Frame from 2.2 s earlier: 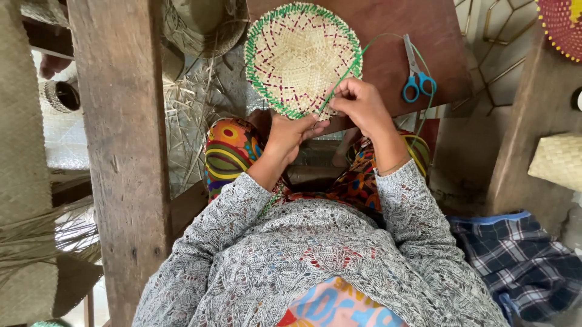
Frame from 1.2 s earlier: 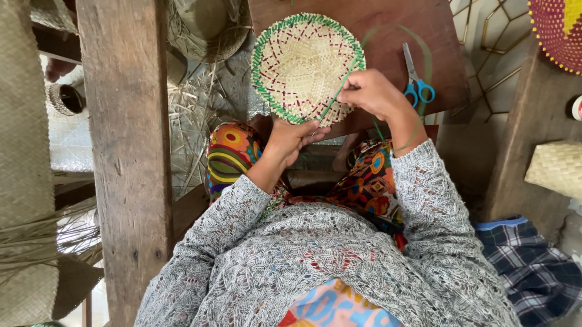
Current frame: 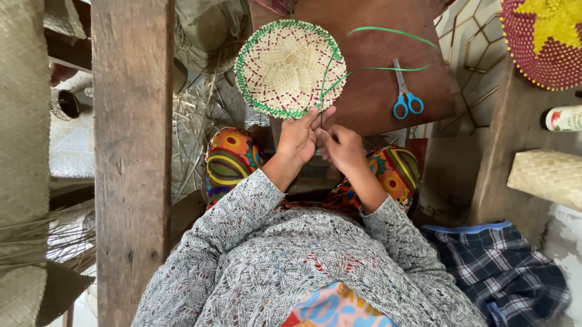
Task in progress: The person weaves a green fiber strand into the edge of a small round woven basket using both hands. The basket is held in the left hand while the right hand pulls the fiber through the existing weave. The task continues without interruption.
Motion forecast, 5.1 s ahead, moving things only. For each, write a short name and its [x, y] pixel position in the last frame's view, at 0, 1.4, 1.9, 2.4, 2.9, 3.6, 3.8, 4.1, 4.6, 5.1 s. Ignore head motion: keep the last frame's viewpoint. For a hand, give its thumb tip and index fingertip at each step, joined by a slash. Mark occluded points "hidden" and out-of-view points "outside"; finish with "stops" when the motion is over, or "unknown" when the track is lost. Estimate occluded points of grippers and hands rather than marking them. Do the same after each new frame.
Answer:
green fiber strand: [356, 70] [346, 67] [349, 67] [345, 62] [347, 54] [347, 57] [350, 56] [332, 59] [365, 180] [325, 169]
thin metal needle: [321, 122] [316, 134] [321, 130] [327, 126] [334, 121] [342, 122] [355, 122] hidden hidden hidden
left hand: [315, 109]/[319, 114] [314, 111]/[315, 116] [315, 109]/[320, 114] [314, 105]/[318, 109] [317, 100]/[323, 104] [319, 97]/[325, 104] [322, 98]/[326, 107] [318, 99]/[324, 107] [315, 103]/[315, 105] [317, 97]/[322, 104]
right hand: [320, 130]/[322, 142] [331, 161]/[326, 158] [314, 135]/[313, 131] [338, 125]/[338, 127] [335, 120]/[337, 120] [337, 121]/[343, 118] [339, 119]/[341, 117] [318, 151]/[323, 151] [418, 281]/[415, 263] [324, 141]/[325, 132]

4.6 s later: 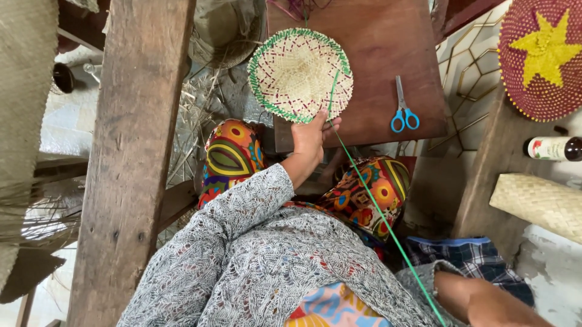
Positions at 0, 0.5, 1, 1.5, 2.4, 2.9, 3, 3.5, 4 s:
small round woven basket: [300, 75] [311, 70] [312, 73] [314, 73] [313, 74] [311, 71] [313, 74] [314, 72] [322, 77]
green fiber strand: [368, 191] [329, 176] [328, 179] [324, 178] [319, 172] stops
left hand: [325, 111]/[324, 113] [330, 105]/[333, 112] [330, 100]/[331, 108] [331, 106]/[328, 110] [332, 108]/[330, 110] [331, 109]/[325, 108] [331, 111]/[325, 109] [333, 106]/[325, 104] [335, 116]/[326, 106]
right hand: [414, 294]/[410, 276] [331, 149]/[332, 141] [326, 157]/[327, 149] [329, 158]/[328, 150] [328, 150]/[328, 141] [323, 149]/[324, 143] [322, 147]/[324, 141] [324, 150]/[323, 145] [335, 133]/[338, 130]

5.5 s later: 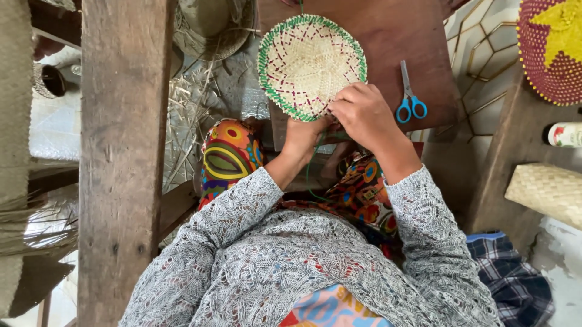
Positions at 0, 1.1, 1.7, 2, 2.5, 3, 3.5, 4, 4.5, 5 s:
small round woven basket: [312, 67] [314, 68] [312, 70] [313, 71] [312, 73] [305, 73] [304, 72] [302, 68] [303, 71] [301, 73]
green fiber strand: [308, 171] [306, 168] [306, 172] [312, 170] [308, 171] [310, 173] [305, 171] [310, 174] [310, 178] [320, 174]
left hand: [333, 119]/[325, 121] [327, 124]/[323, 126] [330, 117]/[327, 118] [327, 125]/[322, 125] [328, 123]/[324, 126] [323, 123]/[318, 124] [323, 120]/[317, 120] [324, 107]/[323, 117] [323, 109]/[322, 118] [324, 116]/[320, 120]
right hand: [330, 109]/[336, 111] [337, 113]/[336, 110] [332, 115]/[335, 116] [334, 114]/[336, 114] [333, 110]/[335, 111] [332, 114]/[335, 114] [324, 111]/[323, 111] [315, 137]/[316, 146] [304, 158]/[312, 162] [298, 183]/[304, 185]

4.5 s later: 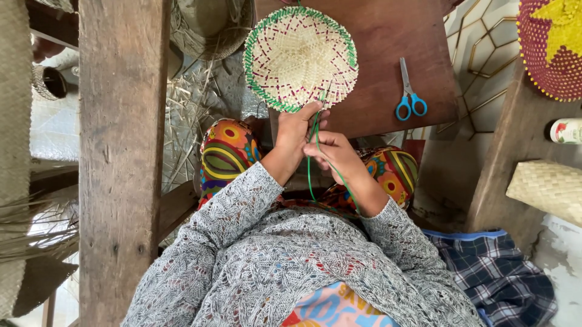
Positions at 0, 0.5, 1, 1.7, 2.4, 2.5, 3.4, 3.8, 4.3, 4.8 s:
small round woven basket: [301, 60] [299, 62] [300, 65] [301, 64] [305, 63] [305, 64] [316, 72] [312, 66] [314, 73] [312, 68]
green fiber strand: [309, 168] [319, 164] [317, 164] [325, 163] [302, 149] [299, 149] [314, 157] [313, 156] [344, 95] [333, 102]
thin metal needle: [326, 93] [326, 95] [326, 99] [325, 100] [330, 96] [331, 97] [346, 107] hidden hidden hidden
left hand: [322, 99]/[321, 108] [322, 106]/[319, 110] [319, 110]/[317, 115] [317, 109]/[317, 113] [317, 109]/[313, 111] [318, 111]/[314, 113] [319, 119]/[315, 120] [314, 113]/[302, 117] [317, 124]/[314, 131] [314, 119]/[316, 126]
right hand: [302, 148]/[311, 152] [296, 173]/[303, 175] [295, 178]/[301, 181] [293, 178]/[297, 181] [336, 92]/[332, 84] [333, 98]/[333, 90] [356, 119]/[353, 110] [333, 107]/[338, 108] [431, 10]/[432, 13] [352, 72]/[353, 74]

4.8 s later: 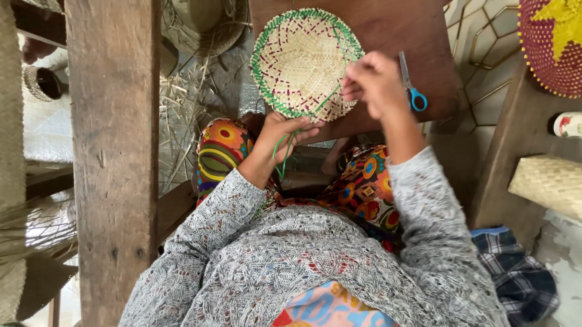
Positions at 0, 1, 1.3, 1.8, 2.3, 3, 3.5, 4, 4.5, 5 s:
small round woven basket: [307, 65] [306, 65] [306, 65] [307, 64] [318, 66] [319, 68] [311, 66] [309, 65] [317, 70] [320, 74]
green fiber strand: [329, 100] [327, 98] [327, 98] [326, 102] [340, 99] [344, 99] [338, 95] [338, 88] [343, 97] [344, 104]
left hand: [311, 118]/[312, 125] [311, 120]/[308, 110] [307, 116]/[306, 110] [305, 120]/[304, 115] [318, 112]/[317, 116] [323, 116]/[314, 129] [319, 119]/[317, 121] [319, 118]/[321, 116] [324, 123]/[323, 123] [323, 127]/[330, 131]
right hand: [348, 69]/[350, 71] [334, 82]/[341, 87] [335, 82]/[341, 87] [326, 93]/[334, 95] [317, 132]/[319, 126] [317, 142]/[315, 141] [353, 118]/[353, 116] [341, 188]/[338, 169] [340, 80]/[351, 78] [340, 96]/[343, 99]

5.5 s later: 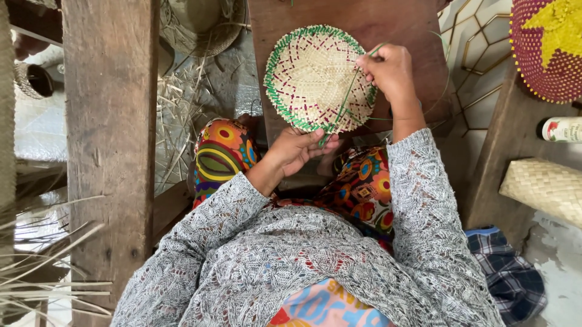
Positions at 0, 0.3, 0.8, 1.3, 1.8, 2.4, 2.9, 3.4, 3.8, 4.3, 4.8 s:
small round woven basket: [320, 79] [321, 80] [322, 81] [319, 79] [317, 78] [303, 78] [306, 77] [304, 76] [295, 66] stops
green fiber strand: [349, 91] [353, 91] [350, 103] [350, 110] [348, 110] [340, 101] [337, 98] [331, 102] [326, 85] [328, 83] [332, 78]
thin metal needle: hidden hidden hidden hidden hidden hidden [324, 146] [312, 142] [320, 127] [341, 132] [368, 139]
left hand: [323, 133]/[328, 137] [323, 135]/[328, 138] [323, 132]/[327, 132] [322, 131]/[326, 131] [324, 134]/[326, 132] [321, 136]/[317, 133] [318, 132]/[317, 131] [316, 126]/[321, 133] [319, 112]/[323, 117] [321, 111]/[326, 112] [324, 110]/[332, 115]
right hand: [360, 60]/[363, 67] [379, 38]/[380, 47] [343, 97]/[346, 96] [343, 100]/[346, 94] [342, 98]/[346, 92] [335, 119]/[336, 109] [329, 109]/[333, 105] [401, 56]/[410, 38] [338, 138]/[323, 131] [309, 159]/[310, 157] [360, 136]/[355, 135]

